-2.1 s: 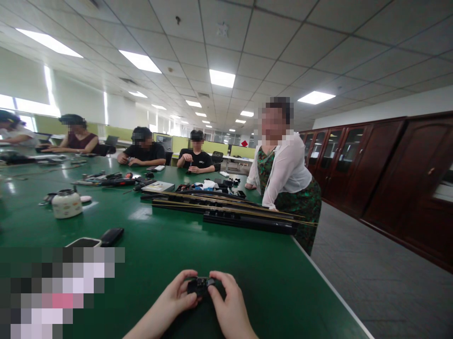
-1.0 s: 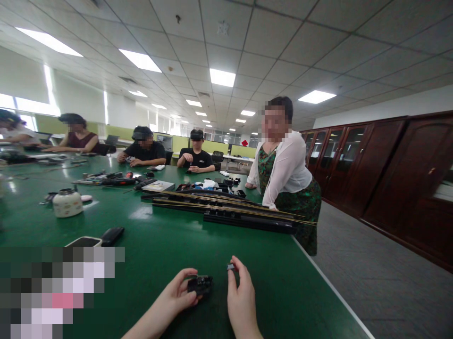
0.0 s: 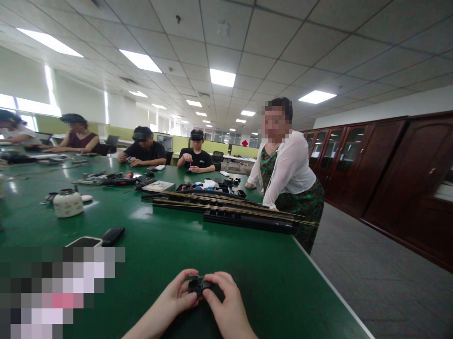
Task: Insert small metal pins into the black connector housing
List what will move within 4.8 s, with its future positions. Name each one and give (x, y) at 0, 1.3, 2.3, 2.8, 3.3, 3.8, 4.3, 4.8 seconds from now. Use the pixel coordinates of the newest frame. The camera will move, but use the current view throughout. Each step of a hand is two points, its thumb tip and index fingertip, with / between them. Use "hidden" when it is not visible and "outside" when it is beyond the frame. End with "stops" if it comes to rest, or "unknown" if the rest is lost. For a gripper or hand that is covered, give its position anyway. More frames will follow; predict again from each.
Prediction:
small metal pin insert: (202, 281) (201, 290) (200, 287) (201, 289) (200, 290) (201, 291) (200, 288) (225, 270)
left hand: (198, 293)/(197, 275) (189, 303)/(198, 282) (190, 299)/(196, 280) (185, 305)/(198, 280) (189, 303)/(196, 284) (189, 305)/(199, 283) (188, 304)/(198, 284) (189, 302)/(198, 279)
right hand: (207, 291)/(204, 279) (211, 300)/(206, 281) (209, 300)/(204, 287) (210, 300)/(204, 286) (208, 300)/(202, 289) (207, 301)/(201, 291) (206, 298)/(202, 289) (226, 273)/(226, 264)

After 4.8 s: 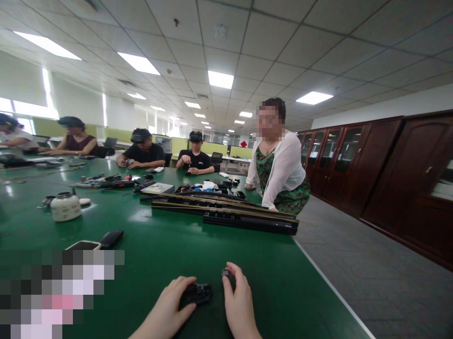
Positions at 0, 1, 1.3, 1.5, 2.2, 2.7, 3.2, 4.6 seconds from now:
black plastic connector housing: (197, 295) (197, 295) (193, 294) (192, 294) (196, 295) (199, 285) (197, 287) (196, 290)
small metal pin insert: (226, 272) (226, 271) (207, 286) (201, 288) (198, 293) (200, 284) (199, 285) (199, 288)
left hand: (190, 305)/(198, 282) (187, 305)/(198, 284) (185, 307)/(196, 284) (185, 308)/(196, 285) (186, 306)/(197, 284) (193, 297)/(193, 272) (196, 296)/(194, 278) (196, 302)/(196, 278)
right hand: (227, 275)/(226, 266) (226, 273)/(226, 266) (208, 289)/(207, 283) (203, 293)/(201, 285) (206, 306)/(201, 287) (206, 293)/(206, 275) (204, 295)/(203, 279) (202, 300)/(199, 288)

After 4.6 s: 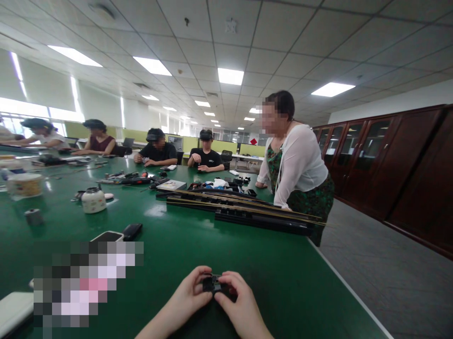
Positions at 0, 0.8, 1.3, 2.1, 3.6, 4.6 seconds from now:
small metal pin insert: (216, 283) (223, 277) (239, 267) (242, 266) (216, 285) (217, 287)
right hand: (219, 295)/(216, 284) (225, 282)/(224, 272) (238, 271)/(238, 259) (241, 269)/(241, 258) (224, 297)/(220, 275) (227, 294)/(219, 277)

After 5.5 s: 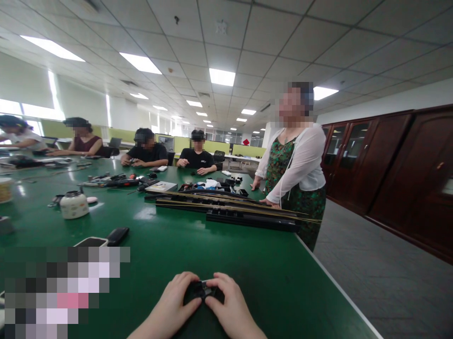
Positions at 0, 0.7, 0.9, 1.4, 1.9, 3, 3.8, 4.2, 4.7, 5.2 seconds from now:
small metal pin insert: (206, 288) (206, 288) (206, 287) (205, 286) (213, 281) (230, 266) (228, 269) (211, 283) (210, 281) (205, 289)
right hand: (211, 300)/(205, 286) (211, 299)/(207, 287) (211, 298)/(206, 287) (210, 296)/(205, 286) (216, 285)/(213, 275) (231, 268)/(230, 260) (229, 271)/(227, 262) (214, 290)/(212, 277) (212, 287)/(210, 278) (208, 298)/(204, 289)

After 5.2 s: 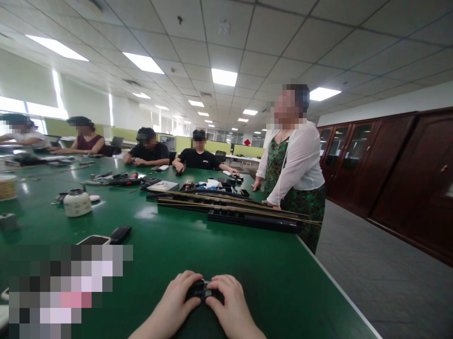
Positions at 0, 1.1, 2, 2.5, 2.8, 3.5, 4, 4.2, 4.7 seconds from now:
small metal pin insert: (207, 289) (206, 280) (207, 279) (207, 282) (209, 283) (225, 270) (233, 266) stops
left hand: (195, 299)/(204, 280) (198, 294)/(203, 267) (203, 293)/(203, 274) stops
right hand: (209, 297)/(206, 289) (214, 292)/(211, 276) (215, 294)/(210, 273) (213, 295)/(208, 284) (212, 295)/(208, 286) (227, 274)/(225, 264) (234, 268)/(233, 259) stops

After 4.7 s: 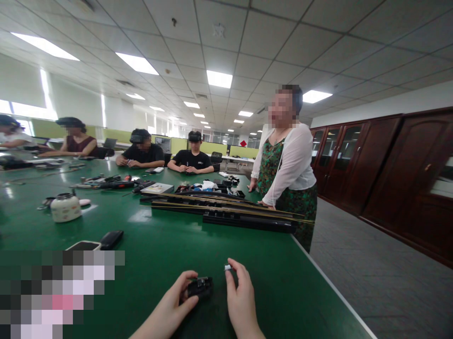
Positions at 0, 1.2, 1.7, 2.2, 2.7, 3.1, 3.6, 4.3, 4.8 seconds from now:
small metal pin insert: (227, 267) (202, 286) stops
right hand: (229, 270)/(228, 261) (206, 300)/(201, 292) (207, 304)/(202, 293) (209, 303)/(206, 280) stops

